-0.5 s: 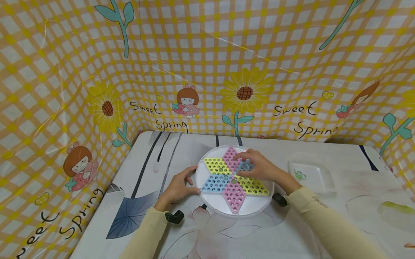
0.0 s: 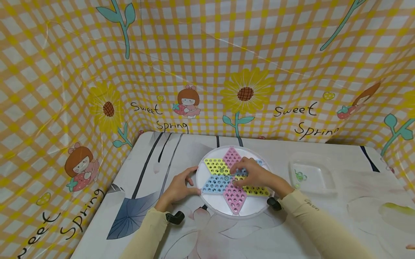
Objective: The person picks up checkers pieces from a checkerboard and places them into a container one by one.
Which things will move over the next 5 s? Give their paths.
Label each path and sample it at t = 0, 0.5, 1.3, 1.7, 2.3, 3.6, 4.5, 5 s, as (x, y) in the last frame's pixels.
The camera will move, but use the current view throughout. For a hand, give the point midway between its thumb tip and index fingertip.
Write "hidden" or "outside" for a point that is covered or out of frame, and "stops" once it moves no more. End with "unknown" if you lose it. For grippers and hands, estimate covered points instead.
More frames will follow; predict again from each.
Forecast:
green glass marble: (233, 181) (233, 181) (234, 182) (234, 182) (232, 177) (245, 164) (282, 160) (309, 163)
right hand: (243, 178) (244, 182) (245, 183) (244, 180) (243, 177) (254, 166) (291, 162) (318, 164)

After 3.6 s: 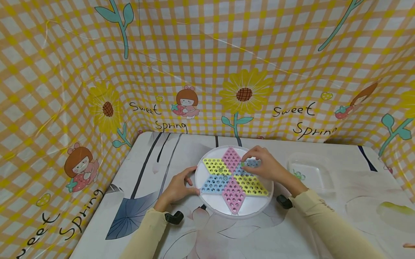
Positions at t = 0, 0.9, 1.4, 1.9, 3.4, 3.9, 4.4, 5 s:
green glass marble: (243, 164) (280, 160) (307, 163) (316, 165) (323, 185) (323, 185) hidden hidden
right hand: (253, 166) (289, 162) (316, 164) (324, 167) (324, 165) (318, 161) (300, 152) (280, 149)

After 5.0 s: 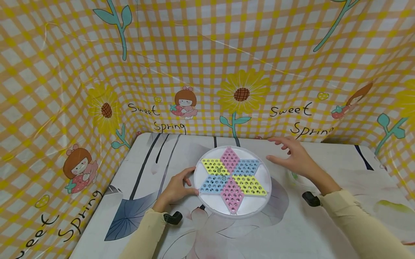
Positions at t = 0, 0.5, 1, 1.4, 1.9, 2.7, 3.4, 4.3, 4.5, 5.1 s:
pale blue glass marble: (224, 178) (224, 178) (224, 178) (224, 178) (224, 178) (224, 178) (223, 175) (225, 164) (226, 163) (233, 159)
right hand: (277, 148) (264, 152) (251, 157) (241, 167) (233, 176) (234, 178) (234, 176) (235, 165) (237, 164) (244, 161)

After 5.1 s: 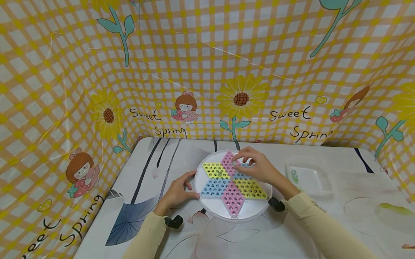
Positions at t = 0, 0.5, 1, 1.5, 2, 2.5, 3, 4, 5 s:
pale blue glass marble: (233, 163) (252, 159) (272, 160) (287, 162) (305, 166) (320, 172) (318, 173) (304, 181) hidden
right hand: (244, 164) (261, 160) (281, 161) (296, 163) (313, 166) (329, 172) (327, 174) (323, 169) (319, 160)

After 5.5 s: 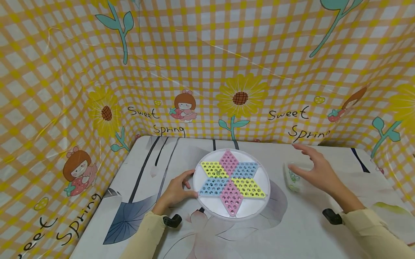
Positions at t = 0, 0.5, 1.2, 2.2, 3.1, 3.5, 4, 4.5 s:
right hand: (300, 154) (279, 152) (249, 154) (228, 172) (229, 174) (229, 174) (229, 174) (229, 169)

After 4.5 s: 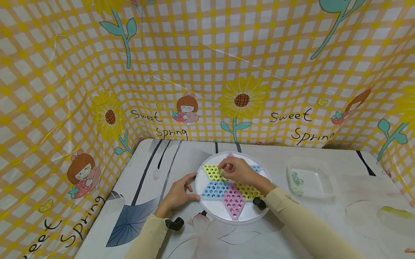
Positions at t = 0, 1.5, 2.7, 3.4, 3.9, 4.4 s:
green glass marble: (221, 170) (252, 163) (310, 171) (315, 172) (310, 183) hidden
right hand: (231, 172) (261, 164) (318, 171) stops

